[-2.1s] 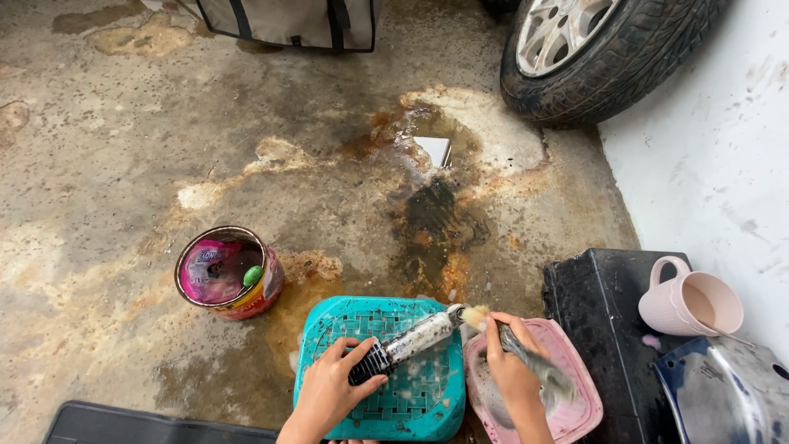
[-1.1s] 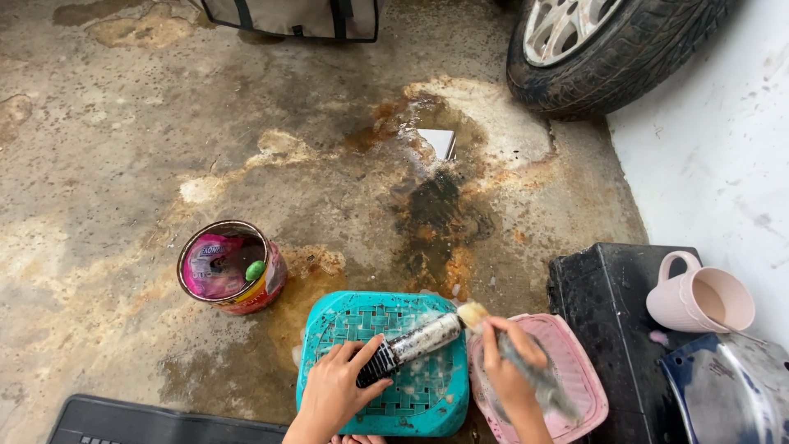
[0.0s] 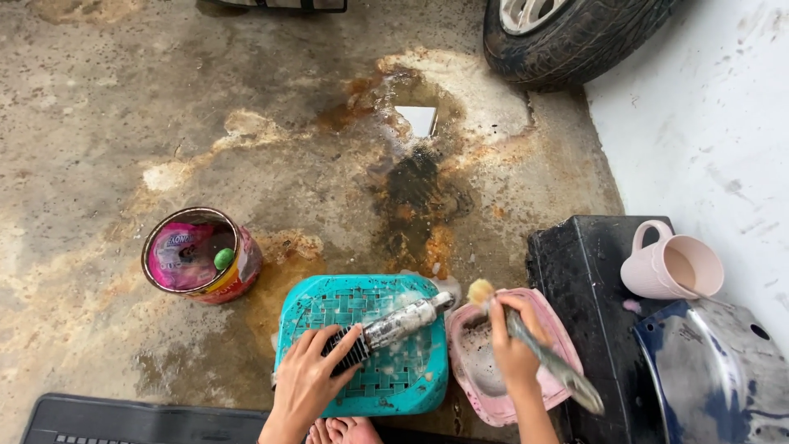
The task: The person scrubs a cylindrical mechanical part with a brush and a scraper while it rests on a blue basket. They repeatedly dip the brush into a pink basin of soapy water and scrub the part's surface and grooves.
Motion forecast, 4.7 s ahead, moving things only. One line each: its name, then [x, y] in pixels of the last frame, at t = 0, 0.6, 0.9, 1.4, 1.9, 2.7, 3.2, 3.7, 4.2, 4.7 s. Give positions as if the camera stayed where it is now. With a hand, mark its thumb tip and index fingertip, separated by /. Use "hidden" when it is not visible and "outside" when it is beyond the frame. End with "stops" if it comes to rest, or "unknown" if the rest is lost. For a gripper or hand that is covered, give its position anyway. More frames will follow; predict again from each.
metal shock absorber with black spring: [371, 337] [372, 337] [371, 336] [369, 332] [366, 328] [360, 320] [362, 318] [360, 320] [363, 319] [368, 326]
paintbrush with worn dark handle: [530, 342] [539, 324] [538, 323] [499, 336] [498, 333] [482, 327] [465, 335] [420, 375] [447, 351] [434, 367]
left hand: [357, 360]/[358, 322] [358, 362]/[361, 333] [358, 361]/[362, 333] [359, 357]/[359, 322] [354, 354]/[354, 313] [354, 342]/[348, 305] [355, 342]/[350, 305] [353, 342]/[347, 304] [356, 342]/[352, 306] [359, 347]/[362, 321]
right hand: [492, 302]/[493, 298] [484, 295]/[484, 294] [484, 296]/[484, 295] [458, 308]/[458, 305] [465, 300]/[460, 304] [456, 294]/[455, 292] [442, 300]/[440, 293] [394, 337]/[387, 337] [413, 318]/[412, 314] [398, 331]/[394, 332]

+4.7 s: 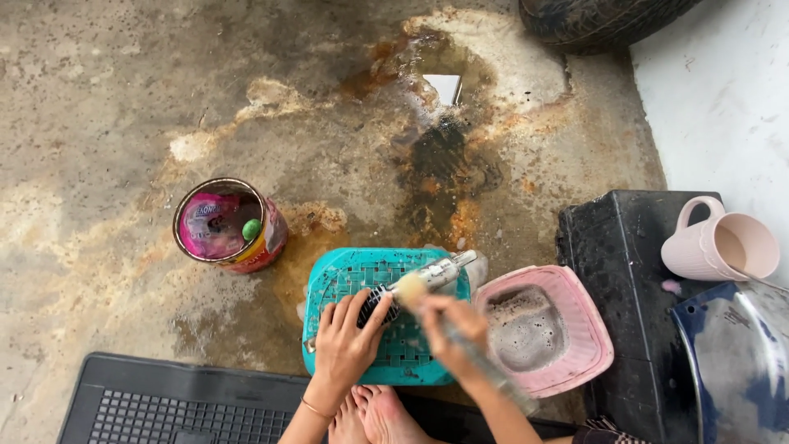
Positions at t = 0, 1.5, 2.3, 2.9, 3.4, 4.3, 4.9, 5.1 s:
paintbrush with worn dark handle: [462, 343] [507, 294] [464, 324] [494, 310] [451, 349] [439, 361] [461, 347] [481, 344]
left hand: [385, 320]/[389, 294] [393, 332]/[388, 309] [392, 336]/[392, 322] [380, 329]/[390, 314] [385, 315]/[373, 278] [378, 325]/[369, 284] [377, 327]/[377, 286] [375, 328]/[378, 289]
right hand: [426, 306]/[422, 307] [477, 267]/[473, 267] [438, 288]/[436, 285] [464, 283]/[462, 281] [423, 304]/[418, 298] [423, 326]/[421, 322] [438, 303]/[438, 299] [449, 302]/[445, 302]

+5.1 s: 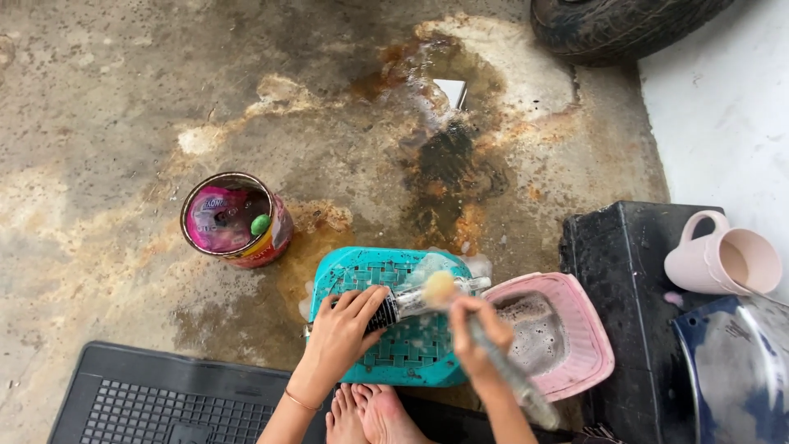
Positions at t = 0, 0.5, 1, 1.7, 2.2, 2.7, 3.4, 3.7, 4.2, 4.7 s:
metal shock absorber with black spring: [397, 306] [393, 309] [390, 293] [359, 295] [353, 316] [389, 332] [408, 314] stops
paintbrush with worn dark handle: [488, 348] [563, 328] [541, 358] [565, 346] [526, 339] [527, 370] [485, 372] [483, 363] [512, 334] [487, 355]
left hand: [380, 327]/[386, 289] [454, 315]/[451, 274] [453, 275]/[449, 250] [290, 284]/[282, 275] [298, 337]/[284, 323] [375, 352]/[372, 309] [415, 332]/[397, 298] [418, 330]/[397, 297] [413, 340]/[397, 300] [410, 335]/[392, 301]
right hand: [457, 304]/[454, 304] [546, 317]/[554, 318] [512, 349]/[514, 342] [541, 321]/[537, 316] [493, 307]/[495, 302] [504, 322]/[509, 317] [462, 317]/[465, 317] [460, 310]/[461, 309] [478, 296]/[477, 298] [458, 319]/[455, 317]

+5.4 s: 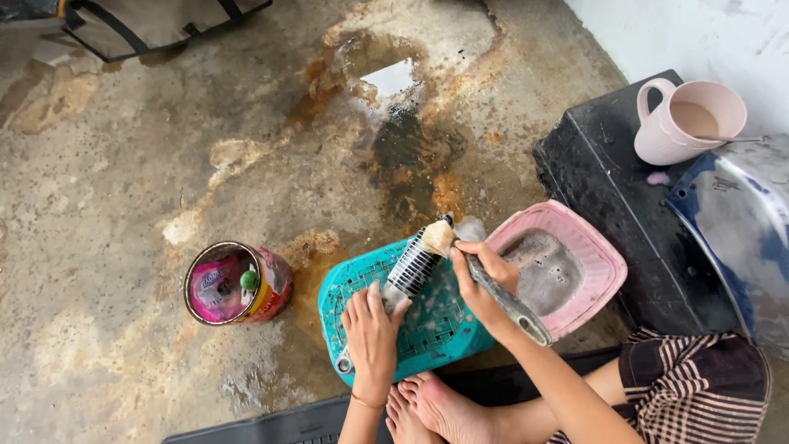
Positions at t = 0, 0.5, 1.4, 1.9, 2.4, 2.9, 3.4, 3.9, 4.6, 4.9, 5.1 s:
metal shock absorber with black spring: [396, 292] [380, 285] [387, 291] [400, 300] [412, 300] [421, 292] [424, 295] [423, 292] [409, 284] [410, 282] [408, 277]
paintbrush with worn dark handle: [486, 282] [448, 327] [501, 274] [533, 318] [516, 305] stops
left hand: [410, 305]/[377, 284] [388, 308]/[366, 281] [400, 320]/[370, 287] [420, 332]/[383, 308] [387, 308]/[384, 292] [425, 328]/[404, 286] [424, 327]/[403, 290] [425, 322]/[393, 300] [408, 304]/[384, 284] stops
right hand: [450, 262]/[448, 264] [425, 292]/[426, 298] [477, 248]/[479, 242] [560, 322]/[527, 282] [413, 344]/[429, 294] [427, 304]/[419, 262] [436, 280]/[454, 237] [431, 321]/[436, 265] [434, 269]/[455, 221] [424, 272]/[444, 229] [407, 322]/[414, 263]

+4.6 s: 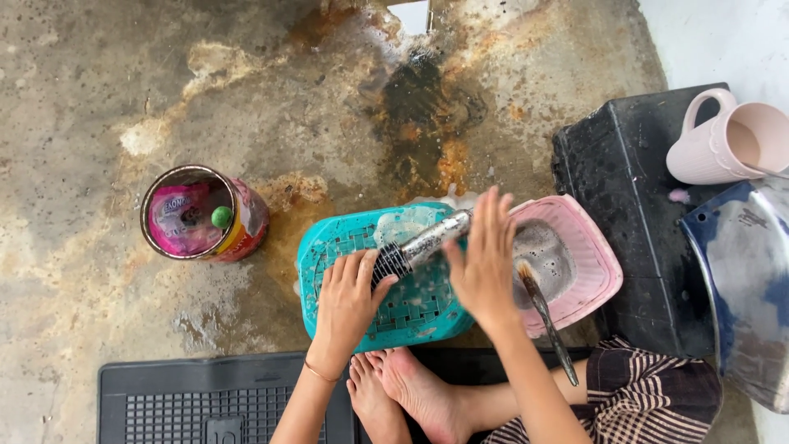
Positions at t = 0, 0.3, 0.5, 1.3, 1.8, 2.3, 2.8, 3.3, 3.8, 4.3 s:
metal shock absorber with black spring: [404, 257] [406, 255] [405, 249] [411, 268] [413, 271] [408, 262] [404, 252] [408, 273] [406, 263] [404, 252]
left hand: [397, 277]/[375, 250] [398, 279]/[376, 249] [396, 280]/[376, 251] [397, 291]/[392, 272] [394, 293]/[395, 280] [397, 287]/[382, 256] [391, 280]/[376, 246] [388, 277]/[379, 264] [405, 283]/[394, 243] [396, 266]/[378, 236]
right hand: [437, 246]/[469, 198] [427, 249]/[453, 204] [398, 299]/[415, 236] [456, 244]/[473, 206] [485, 237]/[509, 200] [436, 268]/[458, 217] [445, 234]/[452, 214] [429, 265]/[446, 214] [416, 262]/[433, 207] [388, 324]/[393, 254]

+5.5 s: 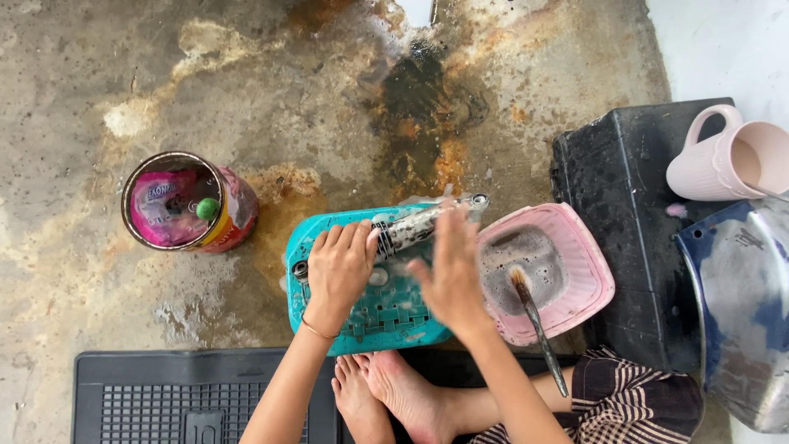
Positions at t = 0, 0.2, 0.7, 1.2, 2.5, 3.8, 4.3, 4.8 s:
metal shock absorber with black spring: [390, 236] [392, 233] [401, 255] stops
left hand: [378, 232]/[368, 224] [380, 232]/[369, 223] [409, 276]/[380, 243] stops
right hand: [406, 268]/[439, 210] [389, 283]/[401, 224] [452, 236]/[476, 206] [540, 313]/[525, 272] [514, 270]/[521, 264] [497, 259]/[502, 249] [496, 236]/[508, 226] [491, 238]/[499, 227]

